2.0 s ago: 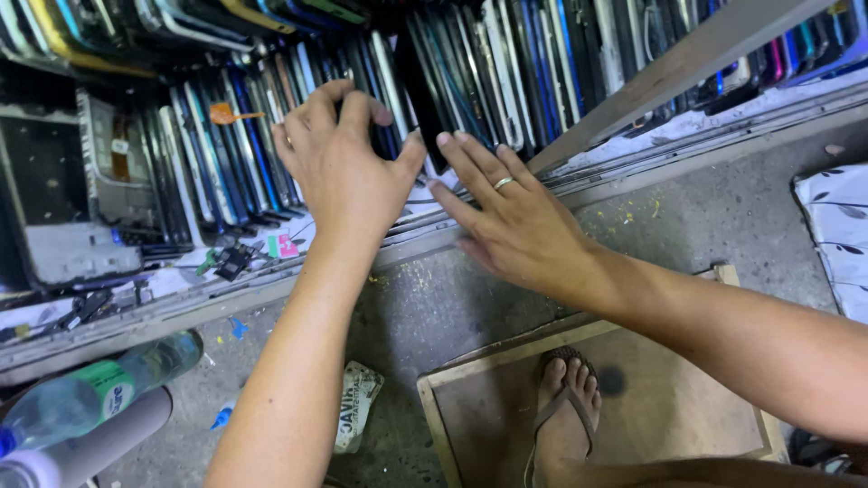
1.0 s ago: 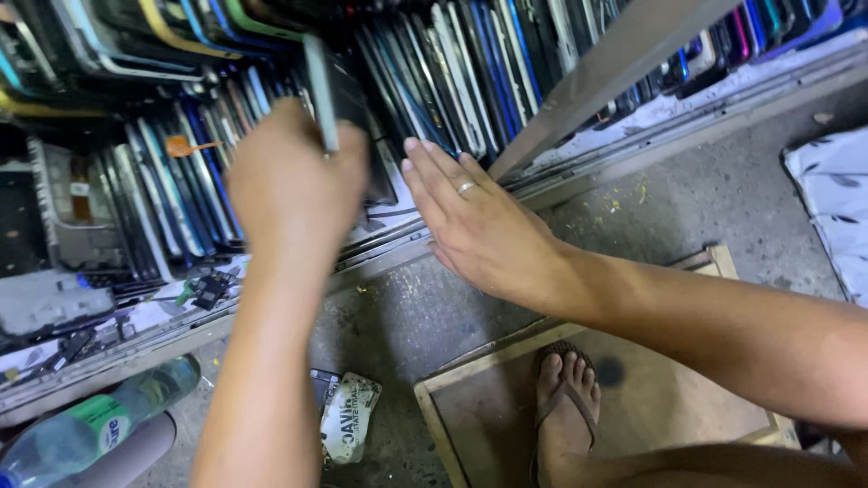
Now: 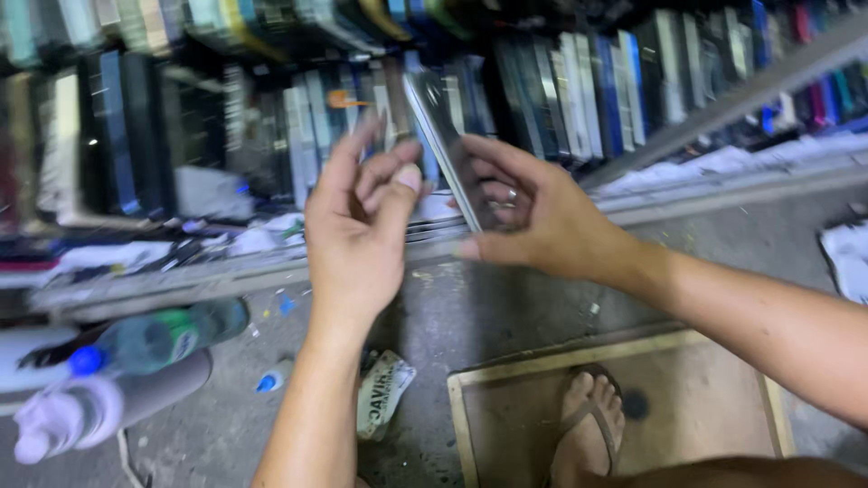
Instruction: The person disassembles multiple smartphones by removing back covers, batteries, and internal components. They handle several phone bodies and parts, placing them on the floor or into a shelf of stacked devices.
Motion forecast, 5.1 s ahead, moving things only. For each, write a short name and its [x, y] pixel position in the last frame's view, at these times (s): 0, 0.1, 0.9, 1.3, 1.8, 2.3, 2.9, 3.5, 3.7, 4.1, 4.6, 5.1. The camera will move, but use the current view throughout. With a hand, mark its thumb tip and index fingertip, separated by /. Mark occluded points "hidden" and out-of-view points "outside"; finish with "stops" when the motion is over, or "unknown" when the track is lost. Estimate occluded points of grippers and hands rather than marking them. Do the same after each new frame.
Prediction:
silver Samsung smartphone: [442, 152] [419, 180] [371, 227] [359, 241] [375, 243] [369, 222] [434, 199] [517, 95] [523, 103] hidden hidden hidden
silver Samsung back cover: [446, 149] [424, 177] [377, 220] [405, 196] [381, 235] [369, 219] [435, 196] hidden hidden hidden hidden hidden
white phone frame: hidden hidden hidden hidden hidden hidden hidden hidden hidden [529, 111] [529, 111] [534, 141]
left hand: [411, 176]/[392, 124] [357, 172]/[333, 110] [369, 258]/[314, 173] [334, 235]/[294, 178] [334, 227]/[316, 174] [338, 227]/[325, 188] [416, 237]/[390, 181] [542, 132]/[514, 91] [534, 140]/[504, 76] [510, 145]/[519, 118] [531, 167]/[539, 138] [519, 213]/[540, 191]
right hand: [470, 251]/[465, 141] [456, 279]/[438, 164] [395, 301]/[382, 194] [407, 241]/[376, 198] [381, 297]/[387, 202] [393, 240]/[386, 189] [470, 202]/[455, 222] [556, 222]/[570, 142] [558, 225]/[573, 148] [553, 227]/[568, 151] [552, 227]/[574, 148] [564, 224]/[576, 149]

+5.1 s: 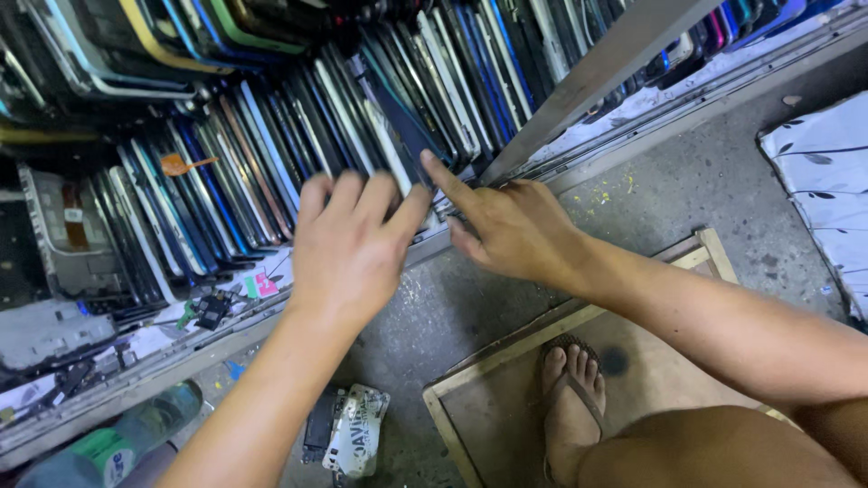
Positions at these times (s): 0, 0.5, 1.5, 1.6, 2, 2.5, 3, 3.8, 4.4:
white phone frame: [389, 146] [353, 323] [280, 405] [263, 399] [272, 392] [267, 377] [266, 378] [271, 369] [282, 369]
left hand: [399, 231]/[414, 200] [322, 384]/[303, 362] [254, 436]/[197, 400] [252, 431]/[202, 399] [255, 412]/[220, 400] [242, 432]/[217, 414] [249, 417]/[223, 413] [252, 404]/[228, 406] [259, 403]/[236, 401]
right hand: [452, 225]/[432, 147] [402, 320]/[374, 246] [313, 390]/[313, 375] [287, 395]/[294, 380] [287, 387]/[289, 358] [309, 377]/[317, 376] [300, 382]/[312, 379] [302, 371]/[324, 374] [316, 371]/[348, 376]

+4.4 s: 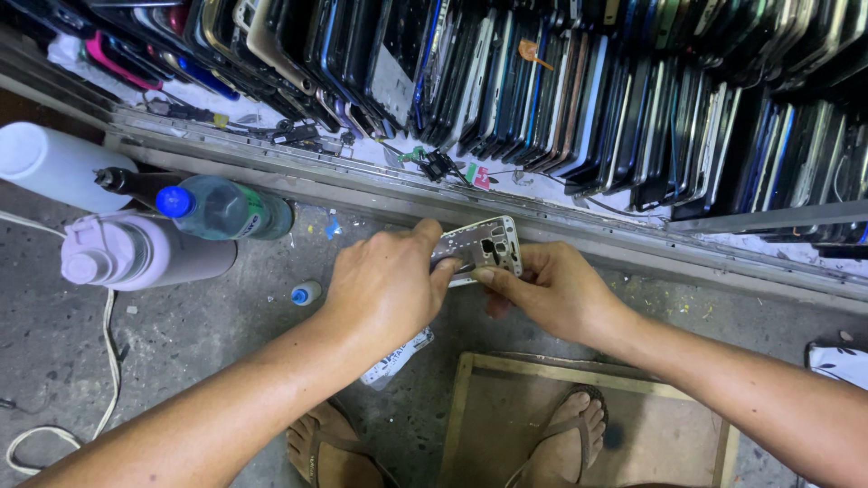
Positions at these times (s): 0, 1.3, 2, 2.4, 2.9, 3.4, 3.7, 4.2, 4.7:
white phone frame: [464, 255] [446, 303] [481, 304] [527, 279] [646, 171] [667, 105] hidden hidden hidden
left hand: [451, 264]/[426, 248] [412, 311]/[412, 201] [608, 316]/[604, 206] [496, 288]/[487, 271] [635, 177]/[648, 116] [675, 141]/[659, 126] [674, 166]/[683, 110] [664, 166]/[669, 140] [658, 186]/[668, 157]
right hand: [484, 277]/[494, 301] [500, 322]/[496, 340] [520, 323]/[540, 325] [566, 299]/[543, 283] [597, 242]/[654, 178] [611, 281]/[638, 233] [799, 229]/[808, 224] [702, 189]/[711, 160] [696, 194]/[709, 161]

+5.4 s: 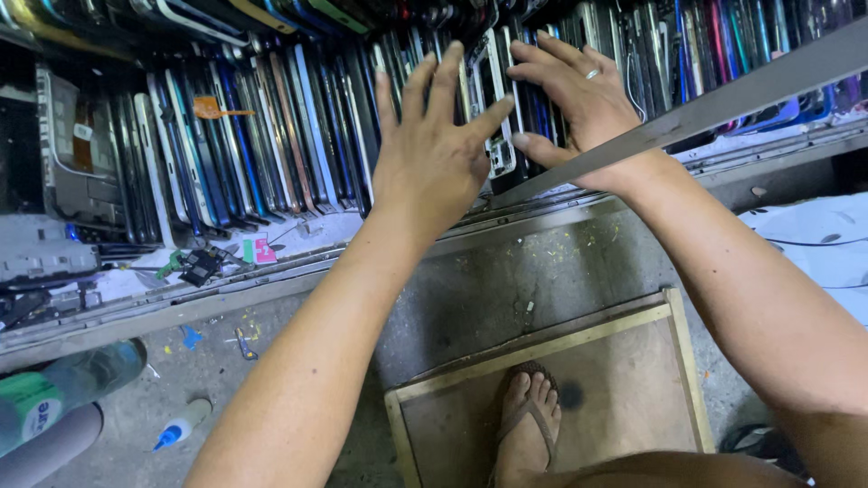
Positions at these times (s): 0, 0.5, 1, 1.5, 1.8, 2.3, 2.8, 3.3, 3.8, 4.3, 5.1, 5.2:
black-screen smartphone body: hidden hidden [506, 87] [506, 87] [506, 87] [497, 81] [470, 64] [272, 159] [192, 252] [199, 233] [304, 249] [304, 254]
silver phone midframe with black pad and yellow tape: hidden hidden hidden hidden hidden hidden hidden hidden [223, 230] [241, 215] [152, 258] [169, 249]
left hand: [482, 154]/[505, 91] [500, 149]/[476, 81] [496, 143]/[494, 125] [500, 128]/[490, 115] [494, 128]/[499, 107] [515, 138]/[486, 123] [437, 24]/[438, 39] [200, 175]/[222, 189] [173, 291]/[188, 298] [160, 421]/[83, 314] [104, 375]/[92, 321] [90, 356]/[88, 312]
right hand: [517, 146]/[516, 72] [513, 168]/[517, 70] [528, 171]/[526, 65] [518, 172]/[524, 65] [517, 172]/[526, 63] [522, 175]/[518, 68] [530, 158]/[530, 65] [551, 113]/[549, 57] [322, 272]/[324, 206] [251, 224]/[273, 168] [304, 266]/[271, 248] [296, 263]/[260, 249]

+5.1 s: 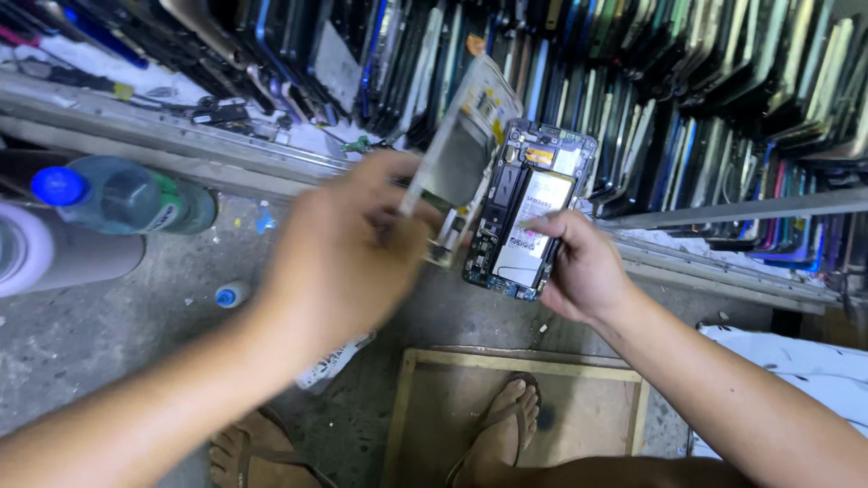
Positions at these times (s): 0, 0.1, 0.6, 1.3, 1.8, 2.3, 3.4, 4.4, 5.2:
black-screen smartphone body: [530, 209] [541, 212] [539, 229] [526, 229] [515, 246] [513, 248] [552, 220] [545, 217] [525, 247]
silver phone midframe with black pad and yellow tape: [458, 156] [454, 155] [414, 106] [410, 73] [410, 73] [410, 73] [410, 73] [515, 215] [489, 247]
white Samsung battery with pink marking: [533, 228] [543, 231] [546, 251] [526, 251] [513, 266] [498, 263] hidden hidden hidden
left hand: [418, 222]/[431, 178] [391, 202]/[407, 169] [403, 145]/[376, 110] [496, 213]/[487, 168] [494, 222]/[477, 209] [496, 224]/[471, 207] [501, 159]/[483, 82] [503, 278]/[499, 285] [452, 265]/[441, 275]
right hand: [535, 221]/[492, 195] [543, 215]/[493, 192] [606, 181]/[486, 197] [596, 195]/[490, 207] [574, 216]/[500, 207] [580, 196]/[479, 212] [607, 177]/[504, 190] [560, 193]/[510, 194] [597, 171]/[555, 185]

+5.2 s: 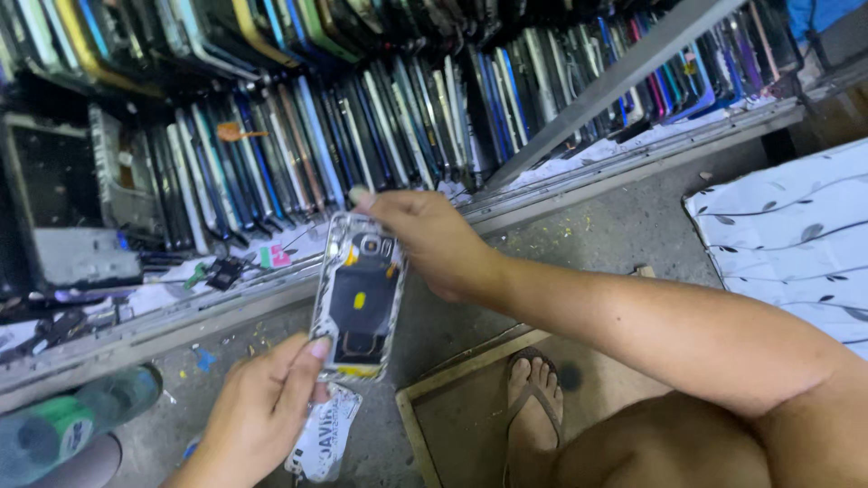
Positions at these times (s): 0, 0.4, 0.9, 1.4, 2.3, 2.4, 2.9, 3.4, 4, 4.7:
black-screen smartphone body: [358, 298] [344, 335] [376, 206] hidden hidden hidden hidden hidden hidden hidden
silver phone midframe with black pad and yellow tape: [358, 298] [335, 339] [352, 215] hidden hidden hidden hidden hidden hidden hidden
left hand: [317, 352]/[329, 357] [288, 343]/[310, 345] [360, 219]/[345, 210] [494, 100]/[467, 70] [448, 128]/[473, 93] [454, 125]/[491, 87] [499, 117]/[469, 86] [496, 117]/[501, 100] [507, 106]/[506, 79] [507, 119]/[515, 79]
right hand: [358, 190]/[342, 225] [342, 252]/[372, 274] [565, 206]/[575, 202] [524, 177]/[521, 104] [525, 167]/[518, 106] [530, 162]/[511, 115] [528, 167]/[511, 142] [528, 178]/[515, 143] [524, 175]/[525, 141] [525, 184]/[540, 131]

